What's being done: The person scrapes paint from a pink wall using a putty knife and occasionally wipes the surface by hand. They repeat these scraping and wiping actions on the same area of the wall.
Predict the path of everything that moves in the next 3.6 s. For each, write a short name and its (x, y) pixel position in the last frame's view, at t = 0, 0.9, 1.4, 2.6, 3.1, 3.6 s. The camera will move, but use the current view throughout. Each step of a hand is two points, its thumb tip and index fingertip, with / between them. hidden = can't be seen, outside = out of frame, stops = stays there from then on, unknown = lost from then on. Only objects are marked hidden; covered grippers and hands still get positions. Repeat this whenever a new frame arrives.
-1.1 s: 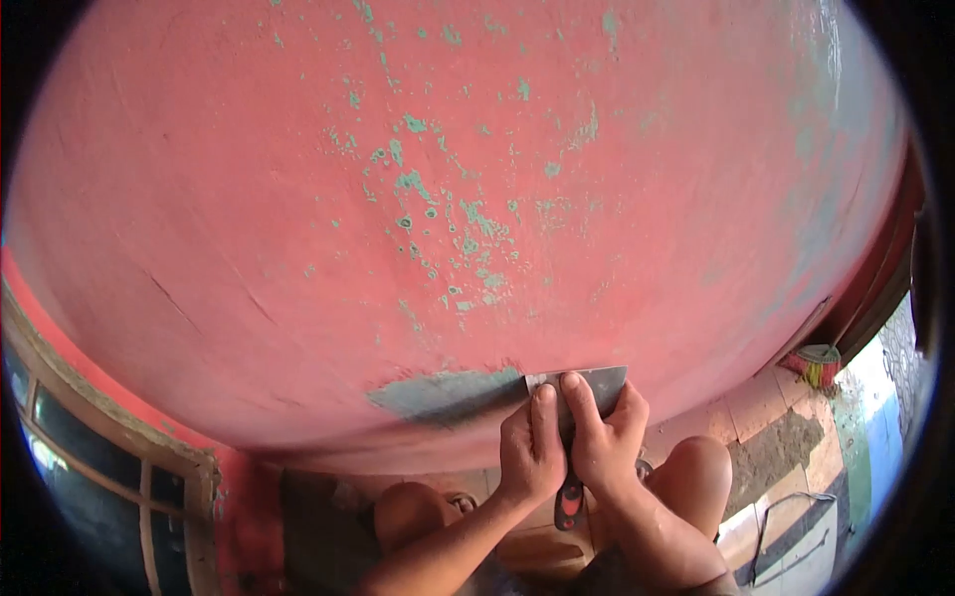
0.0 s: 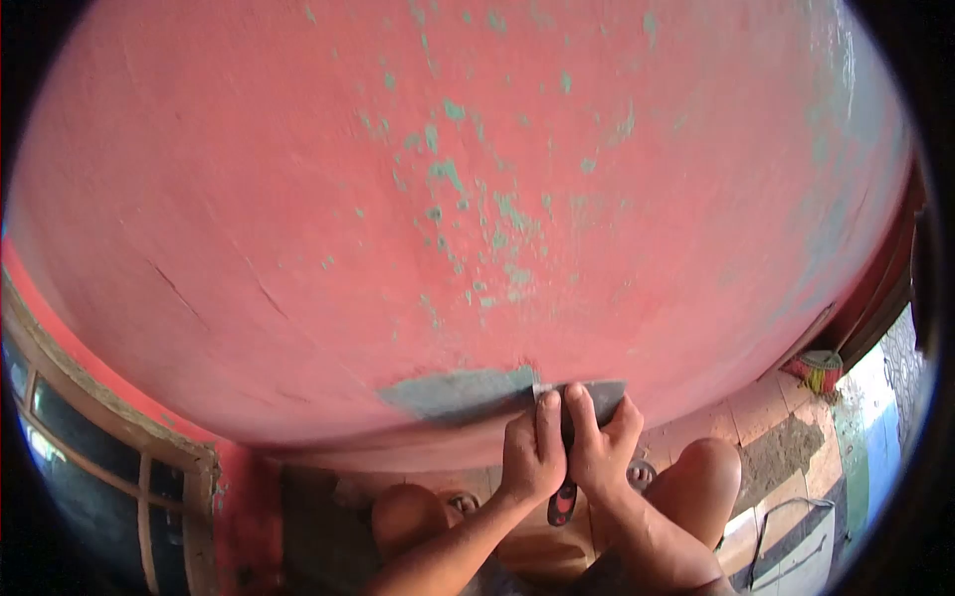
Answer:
putty knife with black and red handle: (569, 447) (570, 454) (571, 445) (694, 417) (714, 428) (729, 441)
left hand: (551, 399)/(563, 417) (551, 400)/(562, 425) (558, 398)/(559, 415) (538, 426)/(503, 414) (582, 469)/(590, 421) (590, 501)/(580, 467)
right hand: (576, 391)/(577, 398) (578, 395)/(577, 403) (582, 389)/(584, 397) (728, 327)/(708, 336) (752, 352)/(735, 362) (767, 360)/(749, 362)

